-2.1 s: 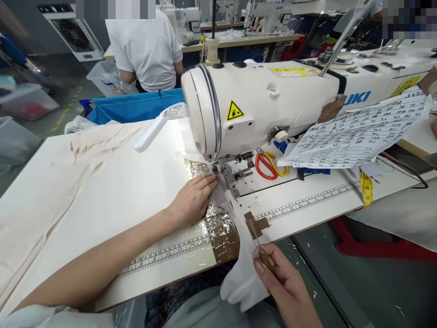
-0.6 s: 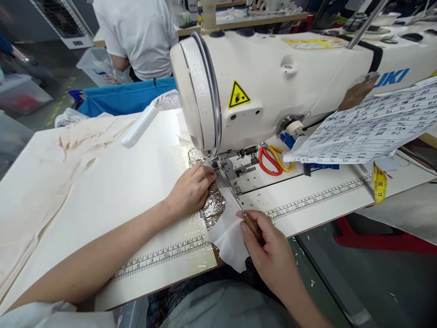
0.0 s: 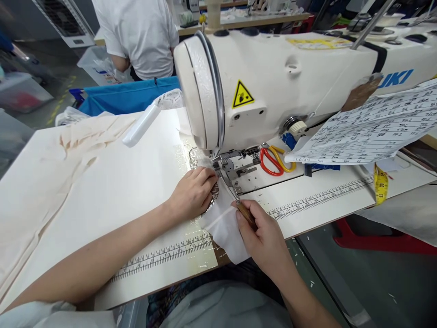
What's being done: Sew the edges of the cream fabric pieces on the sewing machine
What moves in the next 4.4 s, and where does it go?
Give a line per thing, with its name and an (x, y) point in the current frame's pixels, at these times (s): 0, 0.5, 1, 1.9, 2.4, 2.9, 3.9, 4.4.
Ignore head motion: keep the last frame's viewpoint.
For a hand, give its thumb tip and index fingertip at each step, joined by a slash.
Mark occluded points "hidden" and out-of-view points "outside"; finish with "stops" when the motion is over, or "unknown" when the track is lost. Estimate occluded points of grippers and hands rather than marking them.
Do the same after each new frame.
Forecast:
wooden-handled awl: (241, 208) (220, 210) (246, 206) (233, 192) stops
sheer cream fabric piece: (224, 221) (214, 222) (221, 210) (217, 204) stops
left hand: (212, 186)/(218, 179) (212, 184)/(217, 178) (213, 173)/(213, 176) stops
right hand: (239, 211)/(233, 208) (226, 218)/(215, 207) (246, 214)/(241, 201) (237, 199)/(232, 190) stops

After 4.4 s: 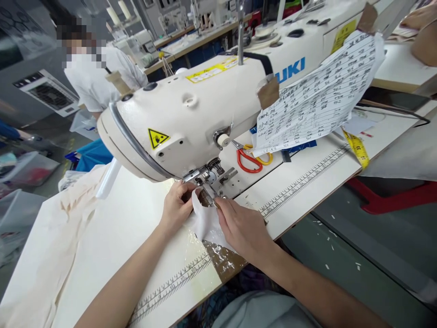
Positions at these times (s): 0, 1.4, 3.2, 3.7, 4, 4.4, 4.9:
wooden-handled awl: (216, 204) hidden hidden hidden hidden (232, 226) (249, 255)
sheer cream fabric piece: (206, 221) hidden (208, 215) (204, 219) (205, 220) (213, 232) (224, 240)

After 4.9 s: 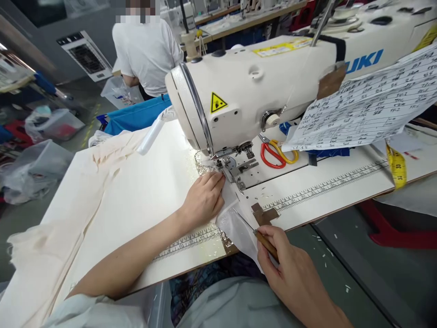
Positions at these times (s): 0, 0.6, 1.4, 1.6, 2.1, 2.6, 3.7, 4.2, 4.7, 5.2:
wooden-handled awl: (259, 236) (255, 231) (246, 216) (244, 214) (236, 204) (239, 208) (266, 209) (267, 209) (238, 211) (229, 197)
sheer cream fabric piece: (236, 219) (236, 216) (236, 210) (235, 206) (228, 198) (228, 193) (210, 172) (209, 171) (206, 164) (206, 163)
left hand: (221, 191)/(227, 178) (222, 191)/(225, 176) (226, 201)/(229, 182) (226, 201)/(230, 184) (220, 191)/(223, 176) (226, 195)/(226, 180) (226, 199)/(228, 183) (227, 199)/(228, 184) (222, 190)/(222, 176) (219, 189)/(222, 176)
right hand: (262, 242)/(257, 235) (260, 236)/(250, 230) (254, 221)/(244, 214) (250, 219)/(242, 212) (242, 206)/(235, 203) (243, 212)/(236, 208) (263, 214)/(259, 209) (263, 214)/(258, 206) (233, 209)/(226, 201) (226, 201)/(222, 193)

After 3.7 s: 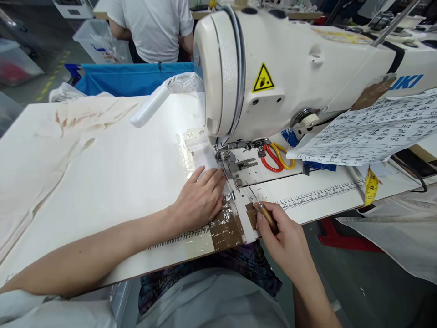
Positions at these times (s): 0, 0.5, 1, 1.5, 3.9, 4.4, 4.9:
wooden-handled awl: (262, 210) (264, 210) (236, 209) (226, 192) hidden hidden hidden
sheer cream fabric piece: (207, 162) (207, 162) (204, 153) (203, 152) (200, 142) stops
sheer cream fabric piece: hidden hidden hidden hidden hidden outside (165, 219)
left hand: (223, 194)/(226, 178) (224, 195)/(225, 178) (219, 184)/(220, 169) (216, 183)/(221, 169) (62, 221)/(75, 211) outside (185, 245)/(189, 242)
right hand: (259, 214)/(255, 209) (260, 215)/(254, 206) (231, 206)/(224, 197) (224, 197)/(219, 187) unknown

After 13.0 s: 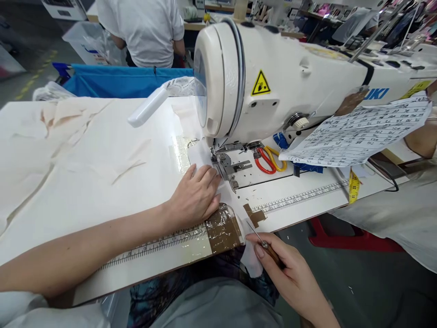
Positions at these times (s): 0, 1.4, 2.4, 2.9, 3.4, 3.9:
wooden-handled awl: (266, 246) (251, 249) (238, 215) (246, 201) (228, 234) (241, 195)
sheer cream fabric piece: (230, 200) (224, 212) (227, 194) (250, 187) (216, 194) (218, 194)
left hand: (220, 193)/(220, 179) (215, 185)/(217, 171) unknown
right hand: (256, 246)/(244, 238) (244, 251)/(232, 242) (240, 228)/(227, 216) (245, 219)/(233, 205) (236, 243)/(222, 220) (241, 199)/(237, 191)

